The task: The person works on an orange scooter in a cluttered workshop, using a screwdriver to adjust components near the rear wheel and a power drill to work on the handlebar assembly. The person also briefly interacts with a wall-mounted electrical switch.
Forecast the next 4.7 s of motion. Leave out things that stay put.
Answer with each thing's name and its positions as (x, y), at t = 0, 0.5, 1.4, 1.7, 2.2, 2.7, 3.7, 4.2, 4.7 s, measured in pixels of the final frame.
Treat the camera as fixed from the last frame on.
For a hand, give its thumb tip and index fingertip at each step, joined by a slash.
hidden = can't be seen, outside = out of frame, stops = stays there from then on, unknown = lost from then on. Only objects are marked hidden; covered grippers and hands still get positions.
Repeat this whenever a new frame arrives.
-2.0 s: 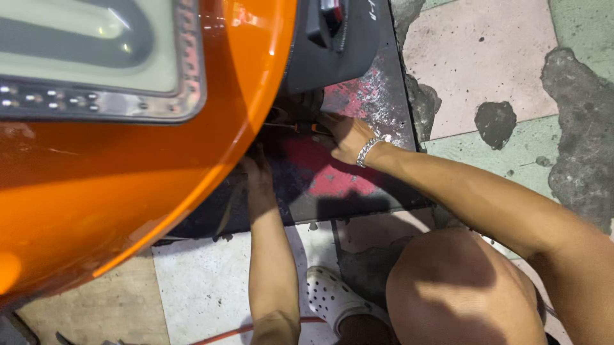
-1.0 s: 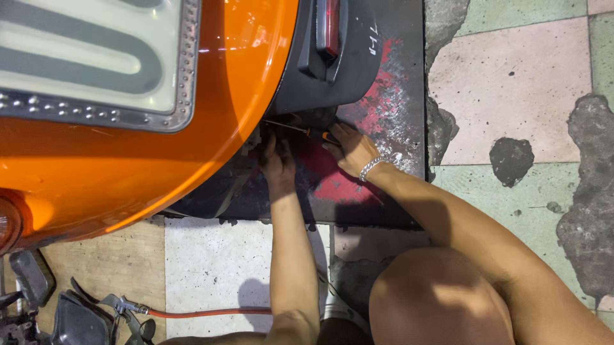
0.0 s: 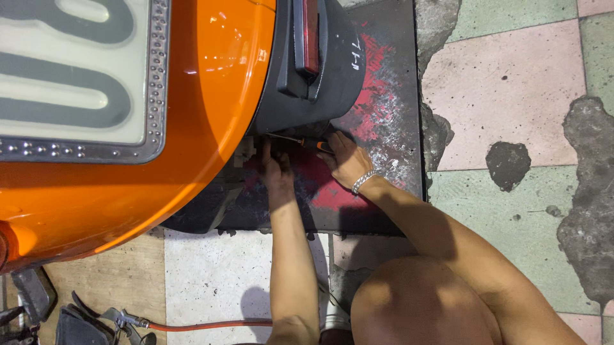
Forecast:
orange and black screwdriver: (307, 143) (308, 143) (311, 141) (307, 144) (314, 142) (393, 161) (90, 198) (23, 183) (6, 169)
left hand: (265, 140)/(266, 137) (265, 141)/(268, 136) (266, 142)/(272, 135) (262, 139)/(266, 143) (267, 143)/(270, 137) (304, 189)/(309, 184) (109, 223)/(111, 221) outside outside
right hand: (321, 154)/(331, 142) (321, 154)/(332, 143) (323, 154)/(333, 139) (321, 156)/(330, 139) (328, 154)/(332, 136) (405, 180)/(420, 175) (81, 210)/(93, 206) (15, 191)/(27, 188) outside/(10, 175)

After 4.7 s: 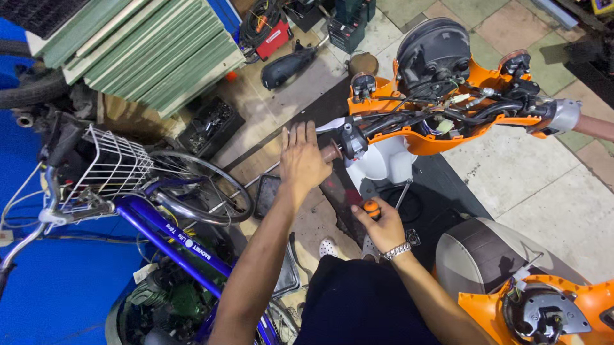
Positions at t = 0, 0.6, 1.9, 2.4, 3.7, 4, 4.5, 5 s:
orange and black screwdriver: (371, 209) (368, 206) hidden hidden hidden (438, 193) stops
orange scooter handlebar assembly: (443, 113) (439, 114) (440, 111) (443, 107) (437, 113) (431, 113) (429, 112) (443, 111)
left hand: (326, 154)/(309, 130) (331, 157)/(313, 137) (351, 160)/(341, 118) (342, 158)/(332, 116) (337, 153)/(321, 139) (343, 153)/(325, 137) (339, 151)/(323, 135) (337, 156)/(323, 122)
right hand: (355, 208)/(362, 211) (351, 204)/(358, 207) (431, 194)/(436, 199) (446, 152)/(455, 145) (534, 142)/(551, 120) (535, 142)/(560, 112) (532, 142)/(561, 109) (482, 147)/(502, 142)

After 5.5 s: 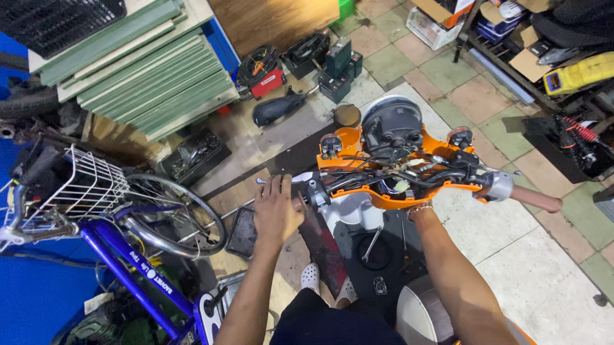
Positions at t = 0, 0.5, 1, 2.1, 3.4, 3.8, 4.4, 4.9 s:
black and red cordless drill: hidden hidden hidden outside outside (359, 240) (329, 207) (343, 194)
orange scooter handlebar assembly: (398, 174) (402, 175) (396, 168) (401, 168) (401, 168) (401, 160) (402, 167) (400, 171)
left hand: (299, 204)/(287, 176) (301, 203)/(289, 175) (293, 196)/(289, 166) (333, 217)/(347, 215) (311, 187)/(315, 180) (326, 165)/(334, 154) (331, 168)/(334, 163) (335, 172)/(341, 166)
right hand: (406, 165)/(412, 163) (407, 165)/(415, 161) (412, 198)/(419, 196) (355, 259)/(364, 261) outside (340, 260)/(351, 261) (316, 233)/(328, 238) (325, 227)/(335, 232)

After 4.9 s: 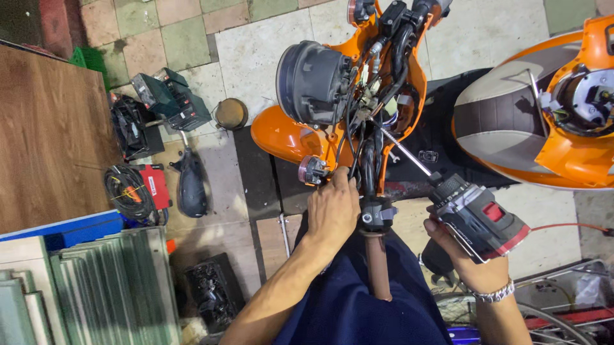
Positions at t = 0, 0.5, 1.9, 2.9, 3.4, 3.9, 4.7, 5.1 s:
black and red cordless drill: (473, 220) (463, 207) (476, 214) (464, 216) (453, 216) (470, 194) (467, 190) (461, 180)
left hand: (354, 182)/(345, 171) (351, 179)/(343, 171) (370, 133)/(353, 149) (367, 135)/(349, 145) (366, 136)/(351, 148) (356, 143)/(347, 151) (333, 164)/(338, 158) (331, 164)/(345, 158)
right hand: (428, 226)/(435, 214) (426, 228)/(438, 216) (441, 238)/(446, 230) (455, 257)/(465, 238) (447, 259)/(454, 236) (478, 239)/(473, 204) (460, 232)/(469, 216) (457, 224)/(465, 203)

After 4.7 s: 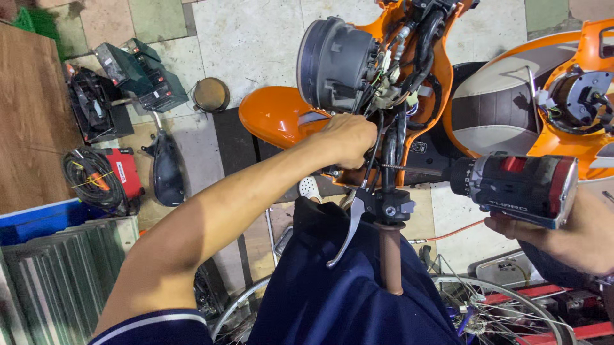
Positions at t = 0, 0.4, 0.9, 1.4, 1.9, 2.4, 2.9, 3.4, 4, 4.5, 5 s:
black and red cordless drill: (518, 190) (515, 181) (521, 188) (576, 240) (545, 223) (529, 221) (533, 246) (503, 245) (453, 261) (446, 288) (417, 303)
orange scooter handlebar assembly: (398, 91) (398, 91) (398, 95) (396, 95) (395, 90) (400, 87) (395, 90) (398, 89) (392, 97) (386, 99) (386, 103)
left hand: (351, 157)/(356, 151) (349, 156)/(364, 150) (365, 154)/(366, 149) (391, 134)/(365, 149) (395, 129)/(376, 140) (396, 132)/(372, 149) (375, 124)/(358, 124) (369, 141)/(358, 139) (380, 153)/(376, 149) (350, 164)/(364, 147) (349, 164)/(366, 147)
right hand: (488, 228)/(495, 213) (488, 221)/(495, 200) (489, 225)/(502, 209) (529, 254)/(526, 246) (507, 236)/(504, 231) (490, 237)/(488, 231) (492, 261)/(494, 249) (461, 254)/(465, 241) (411, 259)/(416, 244) (403, 278)/(410, 270) (379, 281)/(383, 276)

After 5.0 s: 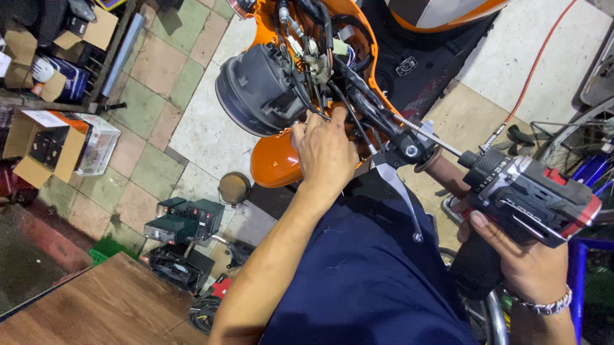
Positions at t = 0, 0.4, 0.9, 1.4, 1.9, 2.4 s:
black and red cordless drill: (528, 199) (513, 218) (510, 226) (510, 236) (507, 268) (502, 264)
left hand: (346, 144)/(344, 119) (353, 149)/(339, 118) (358, 142)/(353, 137) (358, 143)/(354, 135) stops
right hand: (470, 213)/(469, 205) (459, 227)/(460, 218) (457, 235)/(462, 225) (455, 241)/(462, 229) (454, 269)/(465, 252) (448, 268)/(459, 251)

